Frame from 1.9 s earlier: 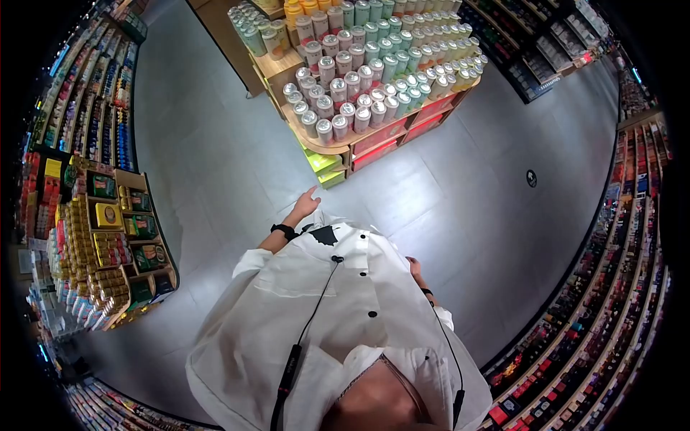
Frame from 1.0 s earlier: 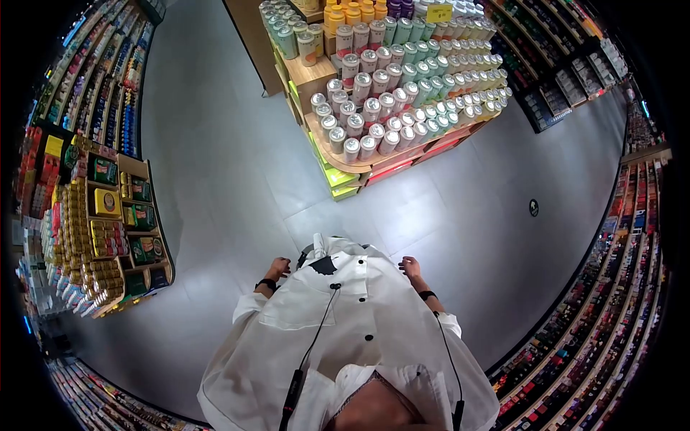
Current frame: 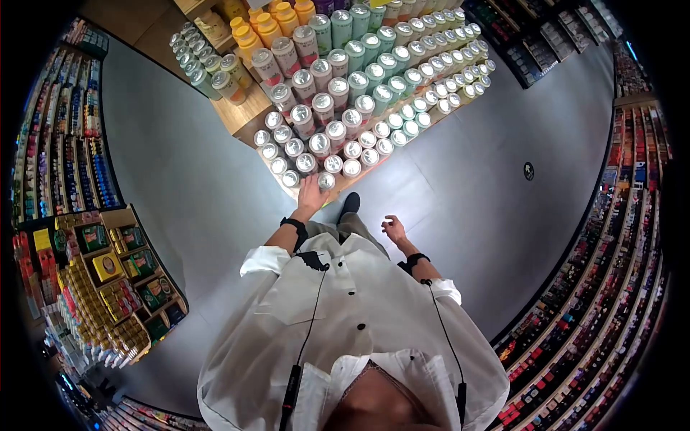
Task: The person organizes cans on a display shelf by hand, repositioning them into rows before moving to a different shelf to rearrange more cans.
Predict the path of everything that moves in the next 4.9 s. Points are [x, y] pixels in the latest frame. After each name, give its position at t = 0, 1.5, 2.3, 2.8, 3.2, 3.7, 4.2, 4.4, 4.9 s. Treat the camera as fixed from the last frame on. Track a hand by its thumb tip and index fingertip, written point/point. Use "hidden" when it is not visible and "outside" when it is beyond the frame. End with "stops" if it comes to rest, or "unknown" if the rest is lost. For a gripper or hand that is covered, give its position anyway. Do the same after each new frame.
pale pink drink can: [326, 181] [302, 187] stops
pale pink drink can: [351, 168] [328, 183] [329, 185] [332, 185] [325, 181] stops
left hand: [328, 188]/[317, 171] [297, 193]/[294, 176] [300, 185]/[301, 198] [289, 194]/[294, 201] [267, 235]/[273, 235] [275, 264]/[280, 261] [300, 312]/[304, 313] [307, 323]/[310, 322] [292, 237]/[282, 231]
right hand: [383, 221]/[385, 215] [314, 184]/[332, 175] [313, 184]/[336, 184] [319, 184]/[341, 184] [315, 191]/[332, 190] [333, 197]/[343, 188] [338, 235]/[344, 220] [340, 232]/[345, 218] [362, 236]/[367, 230]

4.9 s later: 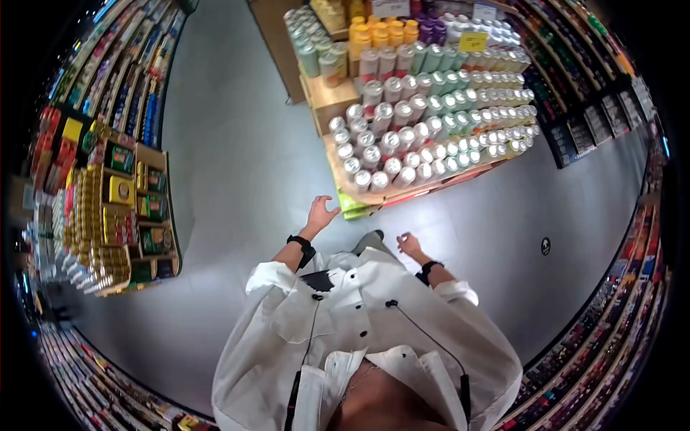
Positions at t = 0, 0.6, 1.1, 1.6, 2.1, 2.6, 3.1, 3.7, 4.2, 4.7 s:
pale pink drink can: [362, 181] [363, 180] [363, 178] [363, 179] [377, 180] [377, 180] [392, 166] [390, 171] stops
pale pink drink can: [379, 181] [379, 181] [379, 179] [379, 178] [395, 159] [392, 164] [409, 172] stops
left hand: [339, 213]/[330, 205] [366, 184]/[370, 167] [361, 178]/[371, 171] [363, 174]/[371, 169] [379, 185]/[387, 166] [381, 180]/[383, 167] [401, 174]/[405, 154] [399, 173]/[401, 159] [398, 176]/[401, 161] [395, 179]/[400, 157]
right hand: [397, 240]/[402, 238] [406, 230]/[408, 230] [376, 184]/[387, 169] [382, 184]/[384, 169] [401, 169]/[406, 158] [398, 170]/[398, 156] [410, 182]/[421, 166] [410, 178]/[419, 166] [409, 177]/[418, 164] [414, 183]/[426, 169]

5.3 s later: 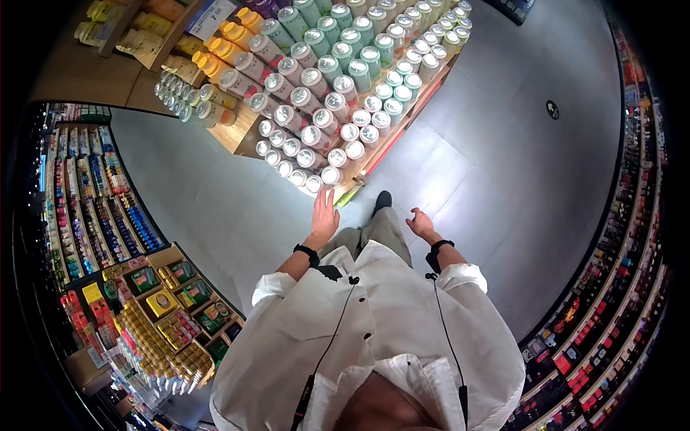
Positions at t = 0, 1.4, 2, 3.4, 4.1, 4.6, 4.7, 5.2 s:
left hand: [336, 207]/[333, 188] [397, 236]/[383, 228] [394, 188]/[393, 189] [381, 105]/[387, 113] [383, 98]/[391, 107] stops
right hand: [406, 218]/[413, 207] [476, 244]/[478, 237] [462, 203]/[463, 194] [403, 77]/[420, 80] [409, 76]/[424, 75] [412, 77]/[417, 66] [411, 81]/[414, 70] [394, 96]/[400, 84]

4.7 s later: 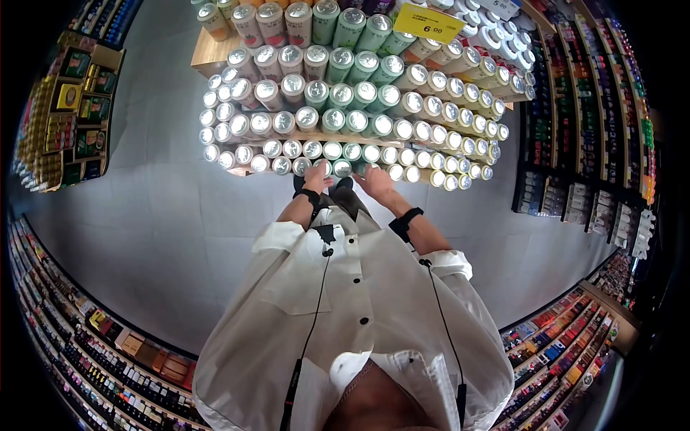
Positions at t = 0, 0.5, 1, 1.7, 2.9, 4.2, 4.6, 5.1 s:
left hand: [326, 156]/[325, 164] [325, 156]/[325, 167] [334, 158]/[334, 168] [334, 156]/[331, 168] [264, 155]/[263, 165] [273, 158]/[270, 167] [274, 157]/[269, 168] [237, 142]/[247, 151]
right hand: [353, 175]/[371, 169] [334, 165]/[352, 161] [341, 172]/[354, 168] [342, 171]/[359, 164] [305, 179]/[319, 167] [298, 174]/[310, 156] [300, 174]/[314, 158] [296, 174]/[307, 162]

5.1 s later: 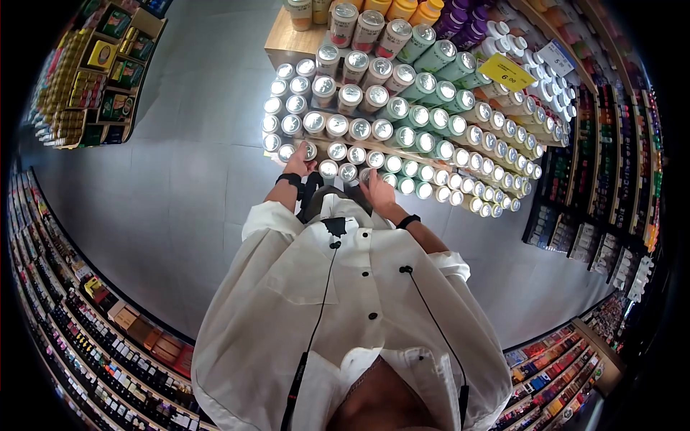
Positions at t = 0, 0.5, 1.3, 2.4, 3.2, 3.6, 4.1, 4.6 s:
left hand: [303, 137]/[310, 148] [309, 142]/[312, 156] [316, 151]/[313, 165] [310, 150]/[302, 163] [323, 158]/[325, 171] stops
right hand: [362, 181]/[374, 171] [370, 188]/[376, 182] [350, 183]/[354, 172] [324, 166]/[319, 155] [346, 179]/[350, 161] [347, 173]/[346, 160] stops

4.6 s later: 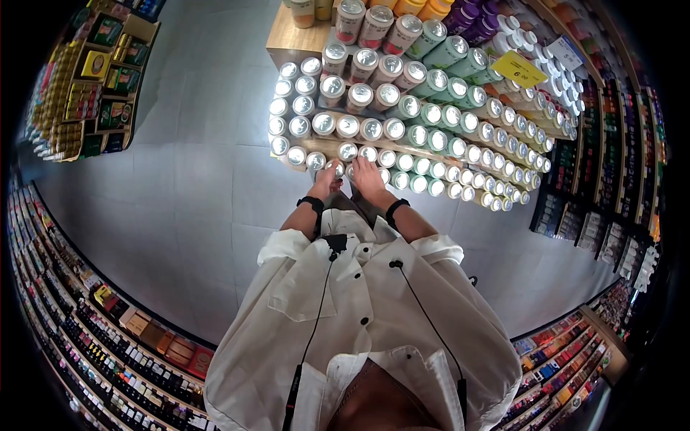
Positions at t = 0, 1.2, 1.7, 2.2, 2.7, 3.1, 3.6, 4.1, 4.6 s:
left hand: [337, 156]/[340, 170] [354, 160]/[359, 170] [359, 158]/[363, 170] [356, 158]/[361, 169] [358, 159]/[361, 170] [337, 179]/[340, 190] [324, 197]/[322, 201] [354, 230]/[351, 232] [361, 259]/[362, 260]
right hand: [358, 176]/[356, 158] [372, 178]/[386, 163] [373, 178]/[386, 165] [374, 178]/[386, 165] [379, 182]/[390, 168] [416, 218]/[421, 216] [389, 269]/[388, 268] [431, 270]/[429, 269] [434, 279]/[431, 278]

